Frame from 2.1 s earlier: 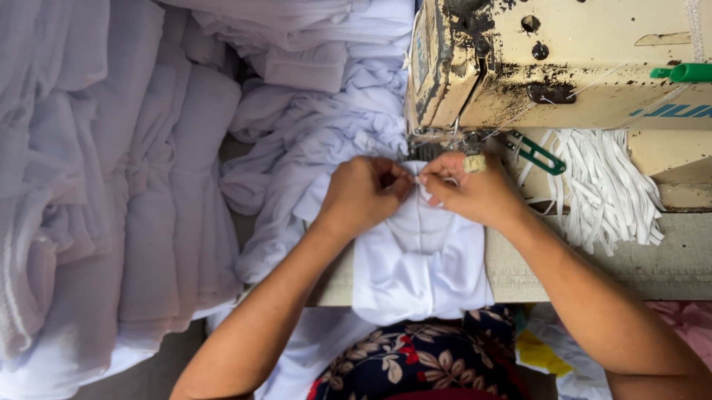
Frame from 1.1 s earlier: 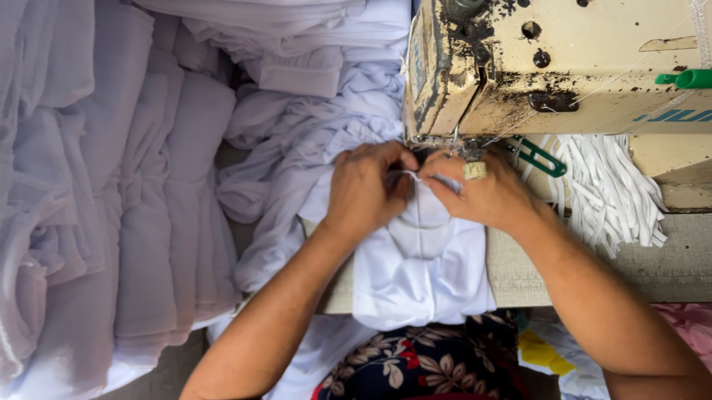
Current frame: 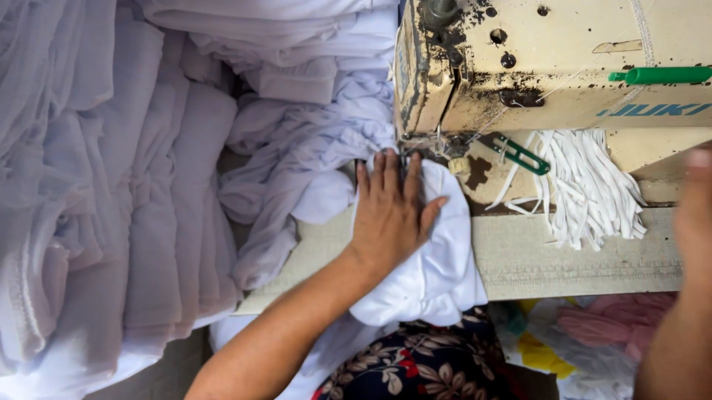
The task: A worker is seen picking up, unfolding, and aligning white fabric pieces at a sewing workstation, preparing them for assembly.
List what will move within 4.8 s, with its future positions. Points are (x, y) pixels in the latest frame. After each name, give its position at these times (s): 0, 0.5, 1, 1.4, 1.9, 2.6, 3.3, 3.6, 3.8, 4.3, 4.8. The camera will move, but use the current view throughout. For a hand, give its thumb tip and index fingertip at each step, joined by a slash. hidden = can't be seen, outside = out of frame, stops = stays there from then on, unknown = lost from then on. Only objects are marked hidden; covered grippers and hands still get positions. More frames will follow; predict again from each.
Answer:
white fabric garment piece: (432, 256) (432, 259) (373, 254) (371, 255) (368, 256) (381, 268) (397, 284) (394, 268) (360, 255) (313, 239) (335, 251)
bunch of crumpled white fabric: (295, 167) (295, 167) (295, 167) (295, 167) (295, 167) (395, 285) hidden hidden hidden hidden hidden
green thread snips: (518, 154) (518, 154) (473, 161) (440, 166) (478, 163) (533, 160) stops
left hand: (442, 200)/(414, 152) (438, 202)/(423, 156) (403, 189)/(401, 178) (404, 192)/(415, 176) (388, 185)/(402, 163) (420, 392)/(372, 333) (395, 285)/(393, 263) (405, 269)/(398, 260) (421, 306)/(421, 273) (386, 212)/(396, 193) (407, 326)/(428, 299)

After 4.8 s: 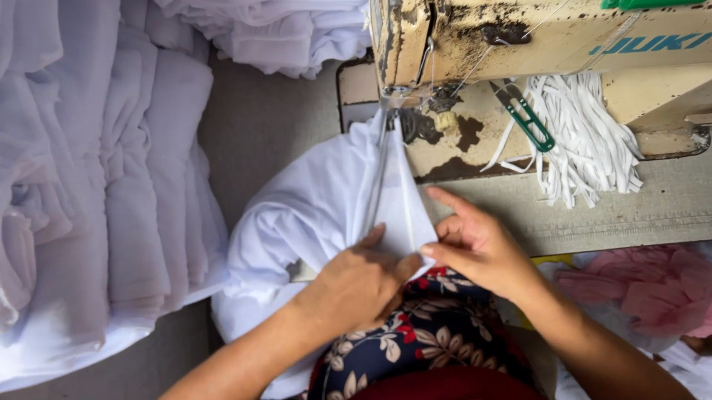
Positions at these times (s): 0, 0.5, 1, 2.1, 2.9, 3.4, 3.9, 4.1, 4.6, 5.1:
white fabric garment piece: (323, 217) (315, 205) (322, 201) (303, 192) (319, 231) (320, 180) (327, 151) (329, 146) (324, 212) (309, 216)
left hand: (398, 287)/(419, 260) (384, 198)/(377, 190) (372, 186)/(399, 157) (403, 171)/(396, 153) (413, 292)/(407, 269) (379, 196)/(398, 178) (342, 172)/(342, 152) (368, 222)/(372, 196) (416, 279)/(404, 269) (386, 222)/(373, 219)
right hand: (424, 255)/(420, 198) (405, 260)/(393, 255) (407, 253)/(396, 248) (373, 269)/(404, 270) (420, 267)/(413, 261) (411, 235)/(397, 231) (391, 174)/(378, 157) (389, 213)/(385, 181) (428, 240)/(421, 231) (409, 268)/(403, 261)

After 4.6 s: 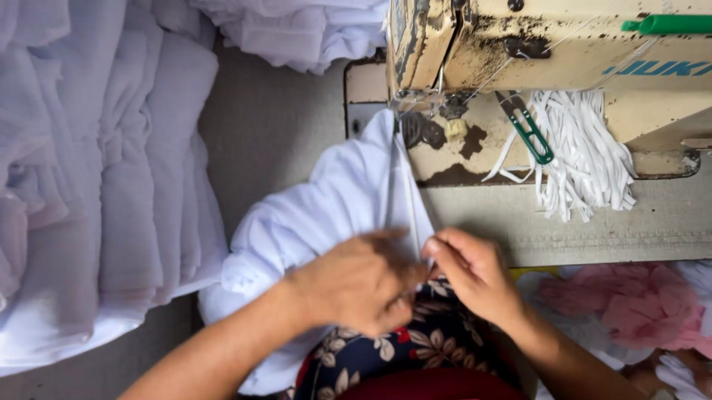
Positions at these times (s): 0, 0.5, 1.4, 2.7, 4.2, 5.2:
white fabric garment piece: (323, 222) (307, 224) (307, 193) (306, 192) (300, 134) (300, 134)
left hand: (413, 296)/(400, 285) (385, 236)/(372, 232) (371, 247)/(358, 238) (374, 260)/(359, 254) (327, 333)/(324, 327) (341, 305)/(336, 302)
right hand: (425, 256)/(419, 246) (405, 283)/(399, 275) (405, 196)/(387, 178) (395, 228)/(388, 222) (386, 325)/(380, 309) (362, 351)/(340, 303)

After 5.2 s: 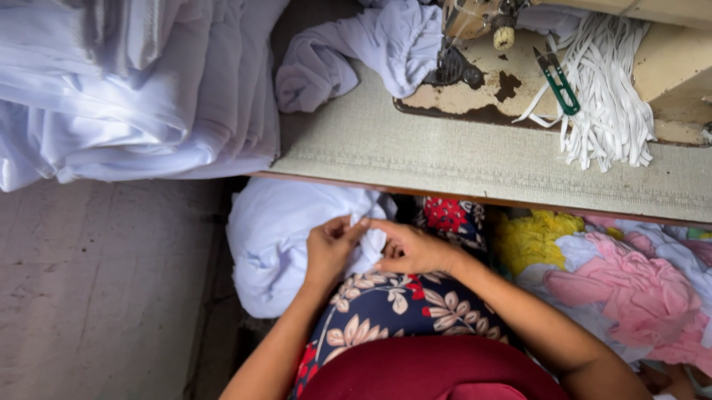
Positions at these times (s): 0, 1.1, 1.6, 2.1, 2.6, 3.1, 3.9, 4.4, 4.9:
white fabric garment piece: (311, 233) (345, 248) (362, 234) (342, 252) (406, 205) (480, 142) (463, 102) stops
thin white elastic strip: hidden hidden hidden hidden hidden hidden (548, 116) (526, 107) (424, 120)
left hand: (366, 219)/(360, 221) (397, 279)/(392, 286) (321, 270)/(364, 214) (350, 253)/(377, 235) (463, 261)/(448, 178) (446, 91)/(435, 101) (429, 30)/(431, 28) (426, 149)/(428, 136) (286, 101)/(287, 88)
right hand: (379, 264)/(364, 221) (393, 253)/(376, 247) (352, 284)/(330, 273) unknown

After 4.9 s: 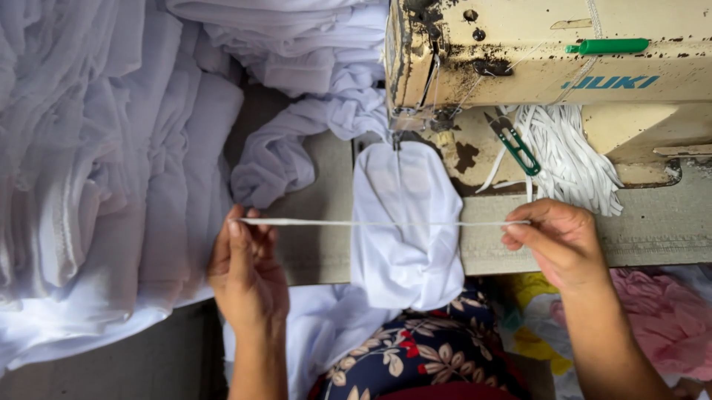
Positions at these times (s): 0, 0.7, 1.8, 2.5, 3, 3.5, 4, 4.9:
white fabric garment piece: (406, 228) (406, 228) (407, 221) (407, 216) (405, 225) (413, 224) (414, 234) (367, 225)
green thread snips: (515, 143) (515, 143) (515, 143) (515, 143) (515, 143) (515, 143) (515, 143) (431, 153)
thin white elastic strip: (378, 223) (394, 233) (400, 167) (395, 163) (398, 156) hidden hidden hidden
left hand: (237, 230)/(239, 212) (390, 230)/(396, 202) (392, 168)/(394, 165) (388, 166)/(394, 153) (383, 160)/(391, 157) (413, 175)/(408, 137) (426, 183)/(410, 143) (392, 179)/(400, 164)
right hand: (511, 234)/(510, 219) (399, 243)/(394, 223) (405, 171)/(408, 171) (413, 167)/(404, 167) (421, 155)/(402, 154) (561, 137)/(568, 135) (644, 146)/(643, 152) (435, 166)/(449, 156)

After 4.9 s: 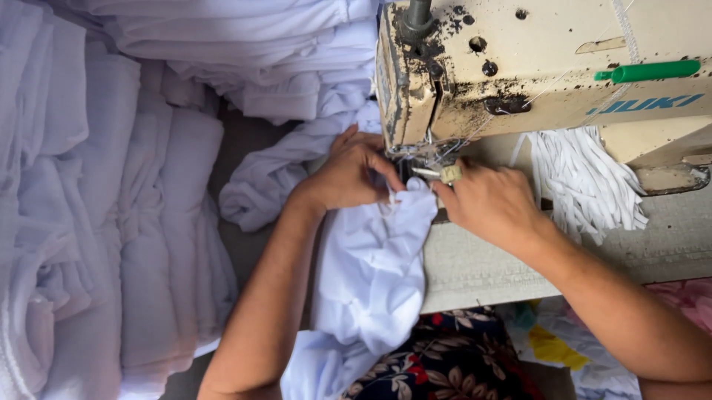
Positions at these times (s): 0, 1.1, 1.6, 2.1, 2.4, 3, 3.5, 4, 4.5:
white fabric garment piece: (373, 267) (375, 294) (381, 287) (358, 260) (314, 253) (335, 263) (333, 249) (341, 242) (334, 229)
green thread snips: (436, 173) (536, 163) stops
left hand: (395, 204)/(402, 187) (379, 270)/(379, 254) (342, 277)/(339, 271) (283, 301)/(304, 265) (390, 220)/(397, 196) (421, 360)/(436, 306) (389, 254)/(407, 229) (367, 195)/(379, 184) (403, 284)/(392, 271)
right hand: (441, 186)/(456, 174) (438, 264)/(424, 240) (441, 337)/(428, 283) (418, 285)/(413, 275) (402, 317)/(397, 315) (437, 305)/(429, 251) (418, 311)/(408, 300) (411, 230)/(402, 233) (401, 285)/(398, 249)

